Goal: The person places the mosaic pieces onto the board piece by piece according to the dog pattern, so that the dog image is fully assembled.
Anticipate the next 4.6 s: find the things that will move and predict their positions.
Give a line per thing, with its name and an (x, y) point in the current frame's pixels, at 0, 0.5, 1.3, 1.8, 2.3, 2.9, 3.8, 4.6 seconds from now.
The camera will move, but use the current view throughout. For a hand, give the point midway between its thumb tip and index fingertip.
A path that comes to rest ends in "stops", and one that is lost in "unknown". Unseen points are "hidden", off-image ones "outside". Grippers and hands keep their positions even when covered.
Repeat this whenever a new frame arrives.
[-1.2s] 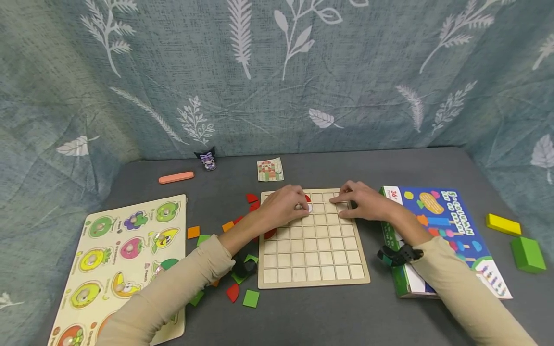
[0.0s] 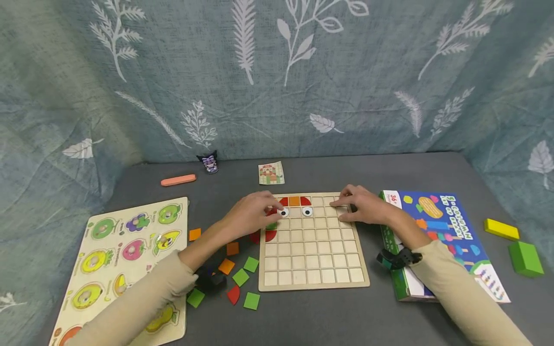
red triangle tile: (256, 208) (256, 208) (255, 207) (254, 207) (249, 210) (245, 209) (292, 210) hidden
left hand: (271, 214) (212, 235) (246, 212) (241, 209) (241, 211) (240, 210) (287, 216) (287, 218)

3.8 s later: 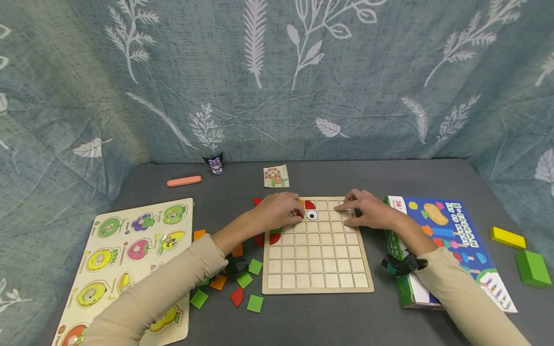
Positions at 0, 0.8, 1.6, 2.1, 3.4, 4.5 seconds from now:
red quarter-circle tile: (245, 228) (245, 228) (245, 228) (245, 228) (245, 228) (289, 225)
left hand: (291, 219) (291, 221) (261, 238) (222, 237) (240, 228) (283, 228)

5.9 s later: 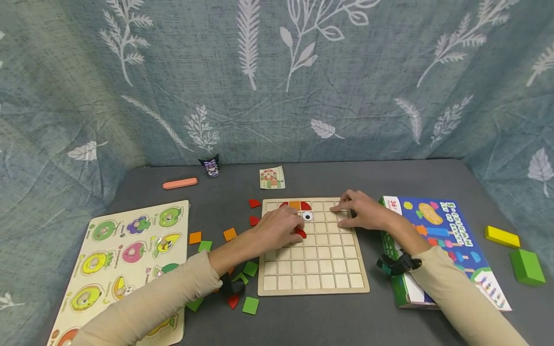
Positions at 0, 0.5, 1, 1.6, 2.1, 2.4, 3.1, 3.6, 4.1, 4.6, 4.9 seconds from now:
red quarter-circle tile: (255, 203) (255, 203) (255, 203) (255, 203) (255, 203) (255, 203) (255, 203) (273, 208) (293, 222) (296, 223) (304, 233)
left hand: (290, 235) (297, 234) (301, 232) (294, 236) (243, 201) (244, 202) (247, 204) (265, 210) (283, 223) (290, 225) (297, 235)

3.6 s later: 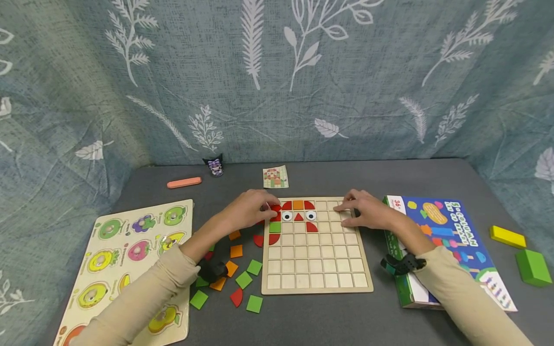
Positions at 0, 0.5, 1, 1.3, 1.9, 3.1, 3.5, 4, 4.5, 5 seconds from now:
red quarter-circle tile: (276, 208) (296, 221) (300, 222) (307, 232) (314, 239) stops
left hand: (269, 209) (287, 222) (293, 225) (301, 234) (304, 241) (299, 239) (285, 236) (233, 227) (243, 222) (250, 224)

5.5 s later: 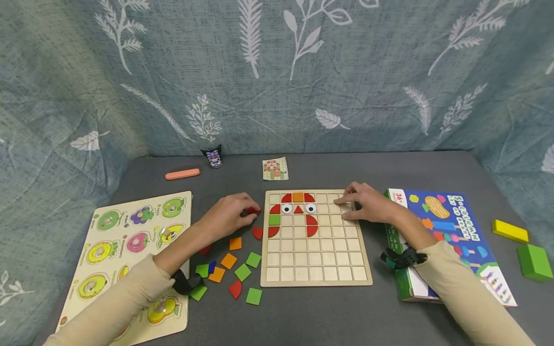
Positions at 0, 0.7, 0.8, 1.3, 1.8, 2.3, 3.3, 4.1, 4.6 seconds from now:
red quarter-circle tile: (255, 210) (273, 215) (276, 215) (290, 218) stops
red quarter-circle tile: (257, 233) (257, 233) (257, 233) (257, 233) (257, 233) (258, 234) (269, 233) (289, 232) (288, 231)
left hand: (250, 214) (281, 224) (280, 224) (280, 229) (240, 238) (246, 236) (262, 236) (281, 234) (246, 222)

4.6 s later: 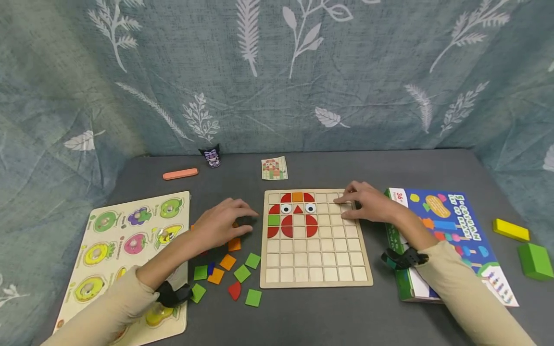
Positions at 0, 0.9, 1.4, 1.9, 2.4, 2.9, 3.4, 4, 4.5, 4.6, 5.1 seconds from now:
orange square tile: (235, 224) (241, 222) (296, 230) stops
left hand: (246, 223) (240, 223) (290, 232) (291, 235) (291, 236) (283, 236) (210, 227) (177, 242) (171, 253) (175, 253) (190, 276)

